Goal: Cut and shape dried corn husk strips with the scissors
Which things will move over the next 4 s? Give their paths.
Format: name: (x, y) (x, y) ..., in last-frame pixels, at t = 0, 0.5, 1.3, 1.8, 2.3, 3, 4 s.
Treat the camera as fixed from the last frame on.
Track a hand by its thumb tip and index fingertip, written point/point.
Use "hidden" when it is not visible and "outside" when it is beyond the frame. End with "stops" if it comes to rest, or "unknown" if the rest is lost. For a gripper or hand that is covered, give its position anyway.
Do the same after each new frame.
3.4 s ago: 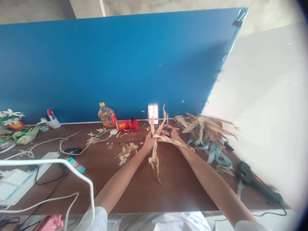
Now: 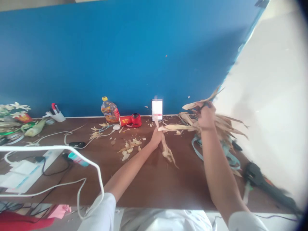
black-handled scissors: (208, 101) (194, 105) (172, 111) (168, 113) (168, 112) (161, 114) (161, 117)
bunch of dried corn husks: (163, 133) (187, 118) (191, 116) stops
dried corn husk strip: (198, 104) (188, 107) (170, 111) (161, 113) (163, 114) (160, 119) hidden
left hand: (165, 128)/(164, 130) (183, 115)/(173, 109) (172, 122)/(170, 125) (164, 122)/(162, 119) (164, 122)/(164, 125) (161, 117)/(160, 119) unknown

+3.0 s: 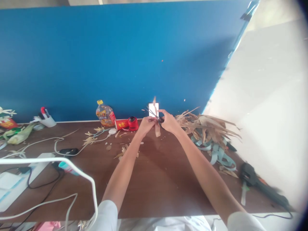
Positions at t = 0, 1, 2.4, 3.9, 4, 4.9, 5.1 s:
black-handled scissors: (158, 117) (158, 120) (162, 115) (161, 116) (161, 116) (168, 114) (163, 117)
dried corn husk strip: (157, 122) hidden (152, 119) (163, 126) (163, 126) (161, 121) (160, 125)
right hand: (162, 123)/(158, 111) (162, 124)/(158, 110) (162, 120)/(161, 109) (166, 123)/(161, 115) (167, 123)/(162, 116) (170, 120)/(167, 114) (166, 125)/(161, 119)

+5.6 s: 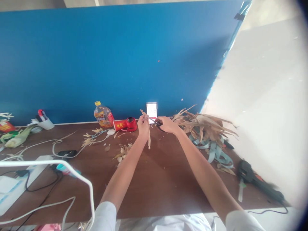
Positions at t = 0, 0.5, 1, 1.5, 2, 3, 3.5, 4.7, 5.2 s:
black-handled scissors: (156, 121) (163, 118) (165, 116) (164, 114) (162, 112) (160, 106) (163, 117) (168, 121) (169, 122)
dried corn husk strip: (148, 128) (143, 126) (142, 126) (144, 123) (145, 126) (146, 126) (152, 125) (146, 128) (150, 131)
left hand: (147, 116)/(148, 117) (146, 112)/(148, 115) (147, 113)/(146, 112) (147, 115)/(144, 107) (148, 116)/(147, 110) (150, 116)/(149, 109) (151, 118)/(148, 109) (151, 122)/(152, 112) (154, 127)/(157, 115)
right hand: (160, 127)/(155, 123) (162, 125)/(161, 121) (164, 124)/(162, 119) (163, 117)/(164, 112) (160, 117)/(160, 111) (161, 110)/(158, 107) (164, 119)/(161, 116) (170, 125)/(166, 122) (169, 127)/(166, 124)

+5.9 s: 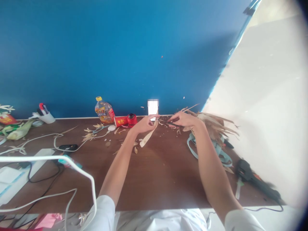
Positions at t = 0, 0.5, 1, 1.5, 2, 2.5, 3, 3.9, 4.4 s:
black-handled scissors: (169, 121) (170, 121) (170, 121) (168, 122) (168, 120) (168, 122) (171, 116) (159, 113) (161, 114)
dried corn husk strip: (152, 131) (153, 132) (153, 131) (154, 131) (153, 131) (152, 127) (148, 128) (154, 125) (160, 127)
left hand: (156, 127)/(160, 116) (158, 128)/(161, 116) (157, 126)/(160, 115) (158, 127)/(162, 116) (158, 126)/(162, 115) (154, 122)/(156, 111) (149, 122)/(149, 115) (156, 116)/(155, 118) (160, 118)/(158, 119)
right hand: (170, 126)/(168, 126) (169, 126)/(166, 124) (168, 126)/(165, 122) (169, 127)/(166, 123) (168, 126)/(164, 122) (171, 127)/(165, 124) (172, 122)/(169, 118) (157, 122)/(157, 111) (161, 121)/(160, 113)

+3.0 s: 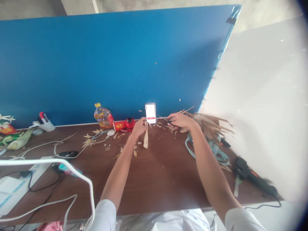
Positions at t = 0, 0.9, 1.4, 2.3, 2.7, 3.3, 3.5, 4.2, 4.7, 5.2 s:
black-handled scissors: (167, 119) (156, 116) (158, 117) (162, 113) (162, 113) (165, 112) (164, 112) (160, 114) (175, 108) (176, 105)
dried corn husk strip: (146, 132) (152, 128) (157, 129) (157, 123) (157, 125) (158, 126) (158, 126) (152, 122) (149, 122) (150, 119)
left hand: (147, 125)/(147, 118) (153, 119)/(152, 121) (158, 121)/(156, 122) (157, 121)/(159, 122) (160, 119)/(160, 124) (161, 129)/(163, 126) (162, 131)/(163, 127) (155, 121)/(156, 120) (151, 119)/(150, 118) (151, 118)/(154, 122)
right hand: (169, 124)/(166, 120) (155, 125)/(154, 114) (159, 123)/(157, 116) (159, 119)/(160, 113) (159, 119)/(160, 112) (161, 119)/(161, 110) (161, 118)/(161, 110) (160, 122)/(158, 113) (176, 115)/(176, 108) (174, 110)/(174, 105)

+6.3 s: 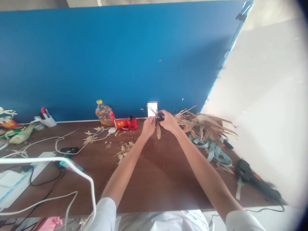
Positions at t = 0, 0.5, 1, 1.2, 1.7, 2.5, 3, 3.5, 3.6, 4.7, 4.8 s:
dried corn husk strip: (157, 126) (159, 126) (159, 126) (156, 123) (156, 123) (155, 124) (143, 112) (142, 112) (141, 112) stops
left hand: (156, 117)/(156, 126) (153, 119)/(155, 123) (156, 119)/(155, 122) (154, 120)/(153, 117) (154, 122)/(157, 117) (153, 122)/(154, 116) (145, 114)/(142, 108) (144, 114)/(141, 108) (143, 114)/(140, 108) stops
right hand: (160, 122)/(158, 114) (160, 124)/(158, 110) (161, 120)/(160, 110) (161, 120)/(159, 111) (161, 120)/(160, 111) (161, 122)/(158, 112) (158, 127)/(157, 121) stops

